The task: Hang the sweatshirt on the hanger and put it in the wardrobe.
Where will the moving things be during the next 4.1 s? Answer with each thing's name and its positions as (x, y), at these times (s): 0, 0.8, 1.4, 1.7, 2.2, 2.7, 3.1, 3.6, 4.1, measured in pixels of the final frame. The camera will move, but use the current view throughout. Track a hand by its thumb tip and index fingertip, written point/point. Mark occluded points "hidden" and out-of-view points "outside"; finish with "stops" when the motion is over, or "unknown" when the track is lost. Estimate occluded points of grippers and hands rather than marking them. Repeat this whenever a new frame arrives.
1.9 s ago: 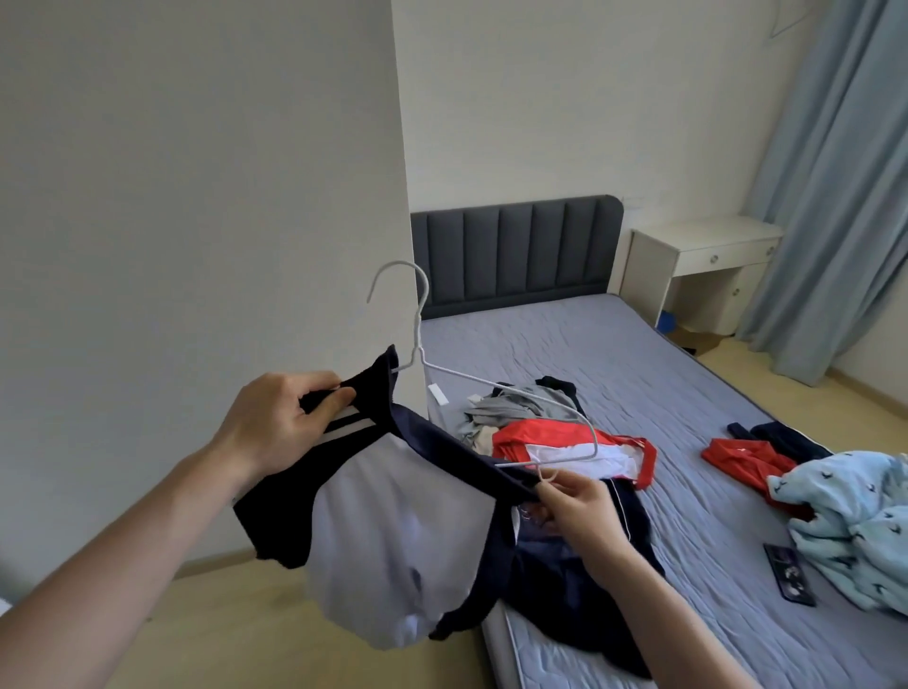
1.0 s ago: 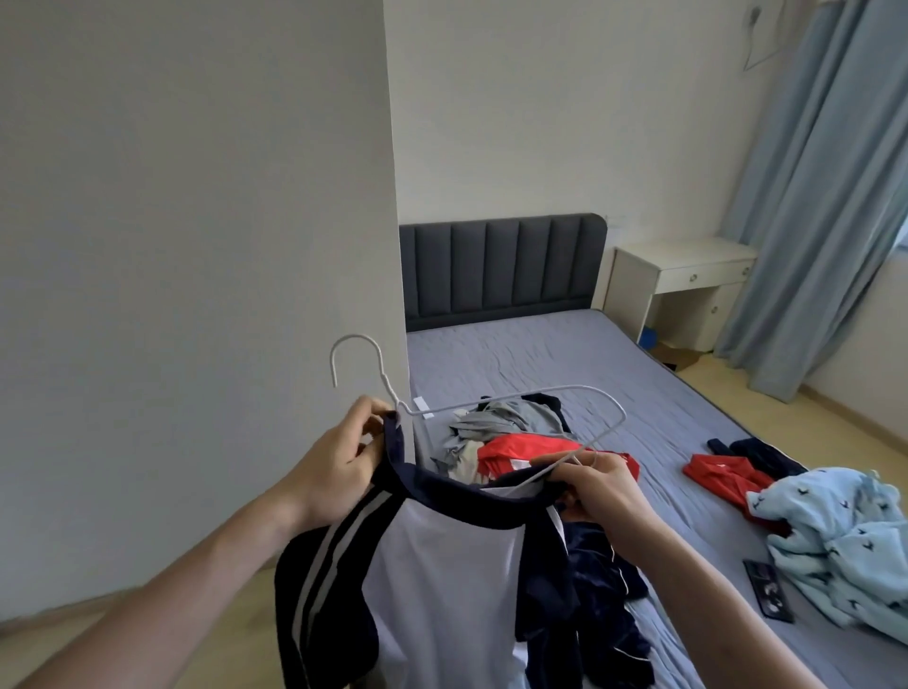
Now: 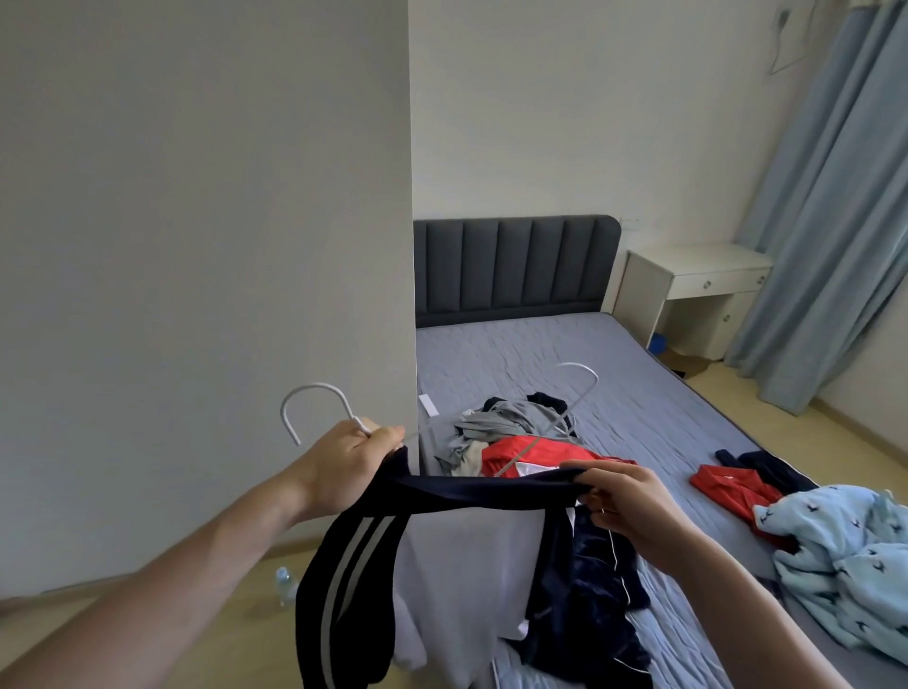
navy and white striped sweatshirt: (447, 568) (363, 588) (323, 538) (336, 545) (327, 539) (344, 562) (379, 575) (381, 578) (388, 575)
white wire hanger: (397, 448) (384, 426) (344, 349) (341, 342) (333, 334) (320, 396) (324, 424) (329, 429) (342, 459)
left hand: (403, 428)/(363, 454) (385, 378)/(348, 413) (347, 291)/(307, 319) (342, 294)/(298, 319) (331, 291)/(289, 313) (328, 365)/(284, 373) (332, 397)/(284, 412) (336, 404)/(290, 421) (338, 424)/(293, 447)
right hand: (576, 479)/(558, 469) (460, 544)/(447, 532) (334, 447)/(334, 475) (347, 457)/(345, 465) (394, 506)/(367, 554) (507, 494)/(510, 514) (550, 443)/(553, 465) (557, 464)/(558, 490) (562, 430)/(564, 450)

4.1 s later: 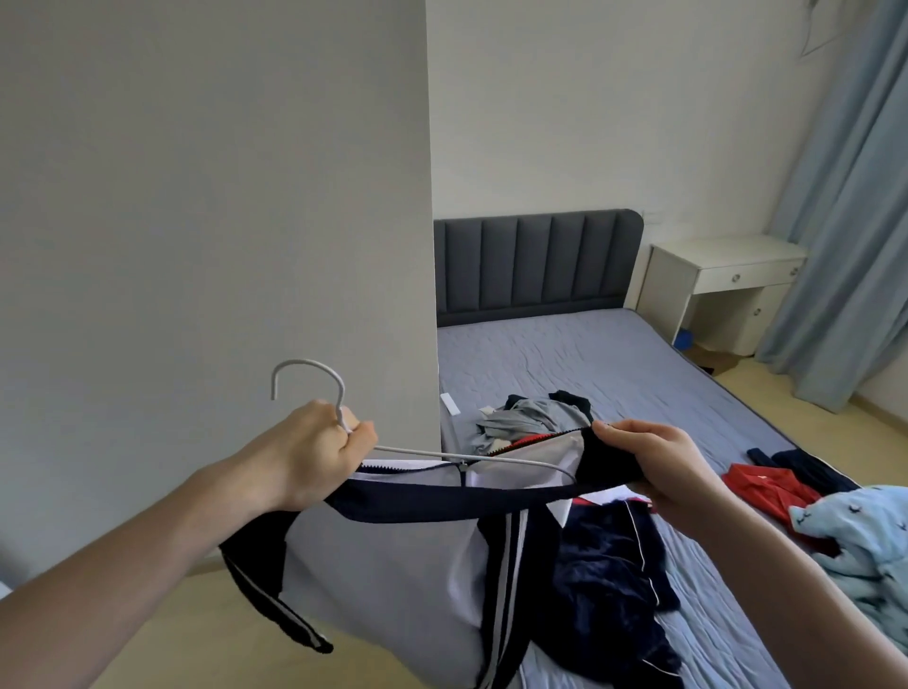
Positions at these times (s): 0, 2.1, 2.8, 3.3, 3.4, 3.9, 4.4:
navy and white striped sweatshirt: (418, 568) (477, 667) (486, 633) (486, 664) stops
white wire hanger: (372, 455) (515, 538) (535, 542) (556, 589) (549, 593) (539, 589) (530, 590)
left hand: (368, 421)/(325, 443) (480, 559)/(477, 571) (482, 503)/(475, 522) (494, 491)/(497, 516) (474, 484)/(479, 503) (454, 476)/(461, 483) (468, 472)/(442, 470)
right hand: (589, 426)/(591, 446) (527, 538)/(532, 549) (548, 494)/(550, 508) (502, 520)/(502, 513) (500, 527)/(498, 514) (498, 521)/(481, 514) (493, 522)/(475, 502)

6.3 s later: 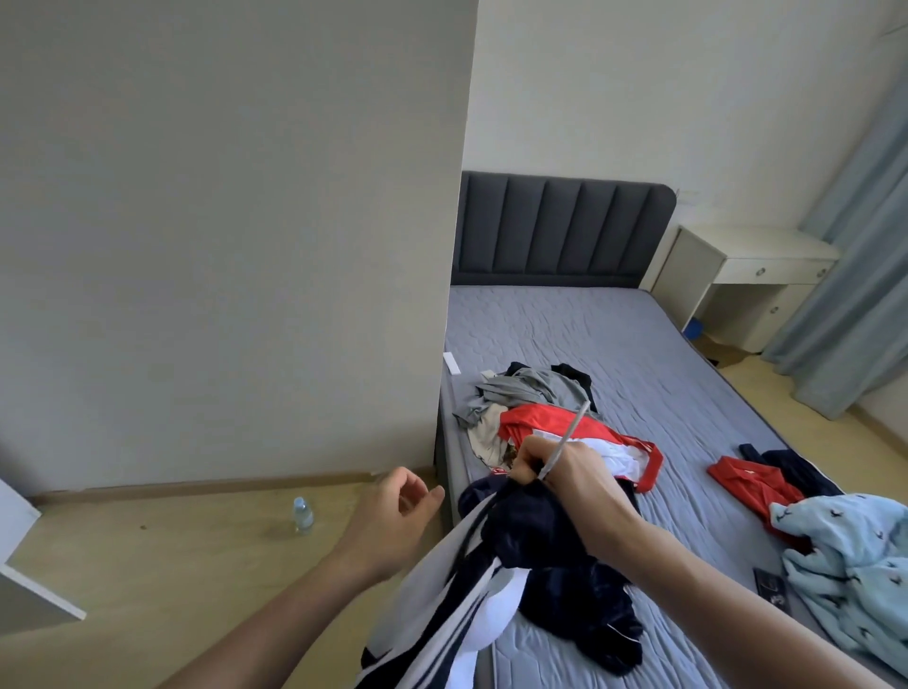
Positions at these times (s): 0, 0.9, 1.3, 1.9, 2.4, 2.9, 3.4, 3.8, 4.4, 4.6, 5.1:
navy and white striped sweatshirt: (461, 590) (355, 566) (189, 571) outside outside outside outside outside outside outside outside
white wire hanger: (543, 472) (383, 434) (49, 449) outside outside outside hidden hidden hidden hidden hidden
left hand: (440, 485)/(425, 503) (313, 466)/(272, 503) outside outside unknown
right hand: (531, 480)/(533, 491) (444, 422)/(429, 421) (232, 410)/(272, 424) outside outside outside outside outside outside outside outside

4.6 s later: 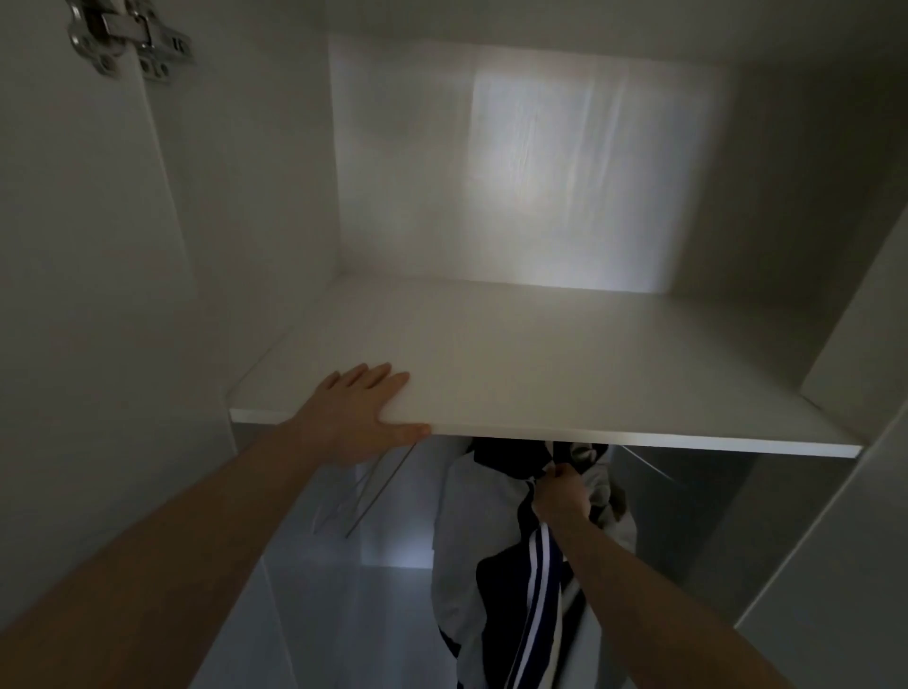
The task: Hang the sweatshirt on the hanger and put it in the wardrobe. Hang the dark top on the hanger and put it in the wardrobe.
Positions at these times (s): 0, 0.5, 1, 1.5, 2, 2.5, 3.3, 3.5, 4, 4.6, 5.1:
navy and white striped sweatshirt: (499, 568) (492, 549) (485, 572) stops
white wire hanger: hidden hidden (455, 484) (460, 495) (510, 603) outside hidden hidden hidden hidden hidden
left hand: (426, 429)/(404, 370) (426, 427)/(405, 368) (424, 426)/(405, 367) (426, 426)/(405, 367) (448, 472)/(433, 418) outside/(471, 627) outside unknown
right hand: (552, 478)/(546, 477) (523, 516)/(524, 485) (459, 493)/(461, 489) (456, 518)/(447, 514) (547, 630)/(524, 639) outside unknown

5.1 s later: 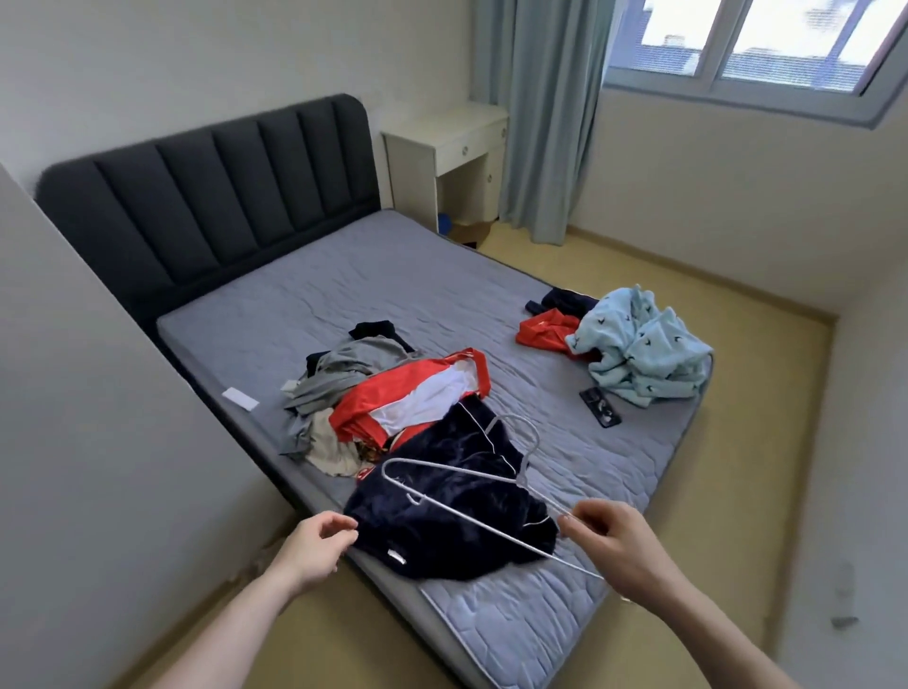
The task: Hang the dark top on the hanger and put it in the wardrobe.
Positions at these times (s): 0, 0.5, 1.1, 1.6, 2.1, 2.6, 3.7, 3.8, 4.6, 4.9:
white wire hanger: (508, 509) (482, 430) (468, 451) (475, 467) (466, 433) (464, 415) outside outside hidden hidden
dark navy velvet top: (451, 500) (451, 500) (451, 500) (442, 489) (439, 430) (440, 530) outside outside hidden hidden
left hand: (351, 537)/(356, 536) (355, 498)/(357, 498) (391, 526)/(394, 526) (402, 513)/(409, 508) (427, 426)/(440, 405) (404, 484)/(404, 450) outside outside unknown
right hand: (557, 517)/(569, 545) (516, 445)/(527, 461) (476, 476)/(481, 486) (483, 493)/(484, 498) (434, 473)/(463, 455) (473, 462)/(498, 446) outside outside outside unknown

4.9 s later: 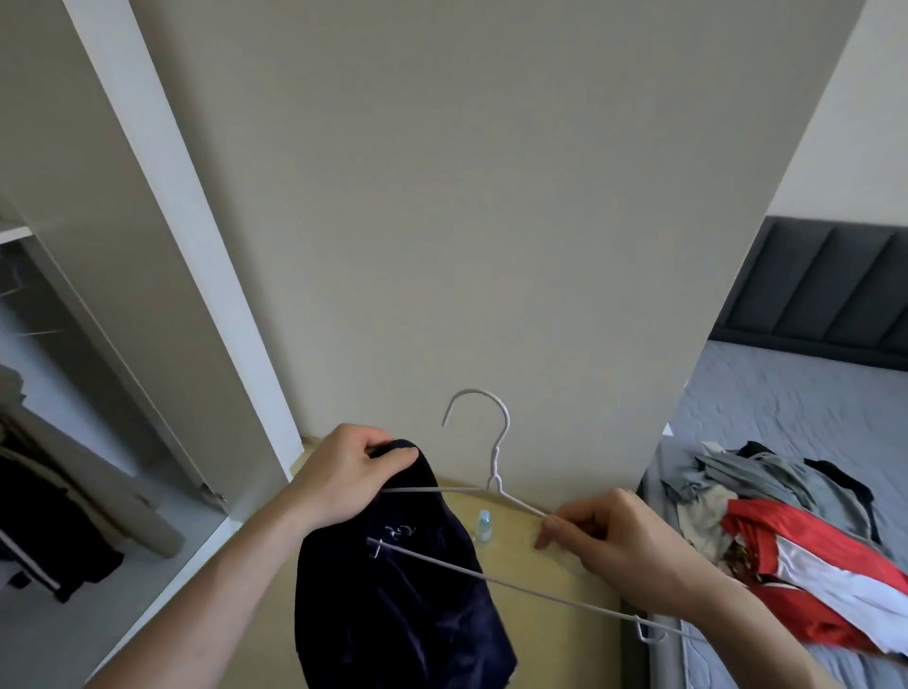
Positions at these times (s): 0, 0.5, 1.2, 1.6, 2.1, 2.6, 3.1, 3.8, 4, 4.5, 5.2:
white wire hanger: (492, 528) (564, 524) (470, 545) (486, 542) (500, 451) (443, 422) (449, 456) (419, 405) (406, 394) (391, 364) (171, 367)
dark navy velvet top: (397, 582) (425, 573) (394, 609) (417, 597) (400, 589) (375, 580) (427, 549) (390, 536) (397, 514) (424, 416) (216, 358)
left hand: (413, 447)/(379, 475) (411, 425)/(380, 450) (439, 455)/(435, 477) (421, 470)/(438, 475) (415, 417)/(416, 428) (348, 409)/(342, 417) (365, 453)/(360, 460) (339, 415)/(347, 428) (332, 406)/(340, 416) (366, 366)/(374, 383) (148, 394)/(136, 376)
right hand: (541, 520)/(538, 547) (625, 515)/(617, 538) (506, 559)/(501, 587) (531, 559)/(528, 596) (508, 632)/(510, 588) (569, 589)/(576, 574) (584, 420)/(553, 390) (530, 449)/(526, 410) (538, 426)/(529, 419) (494, 378)/(505, 397) (273, 373)/(291, 384)

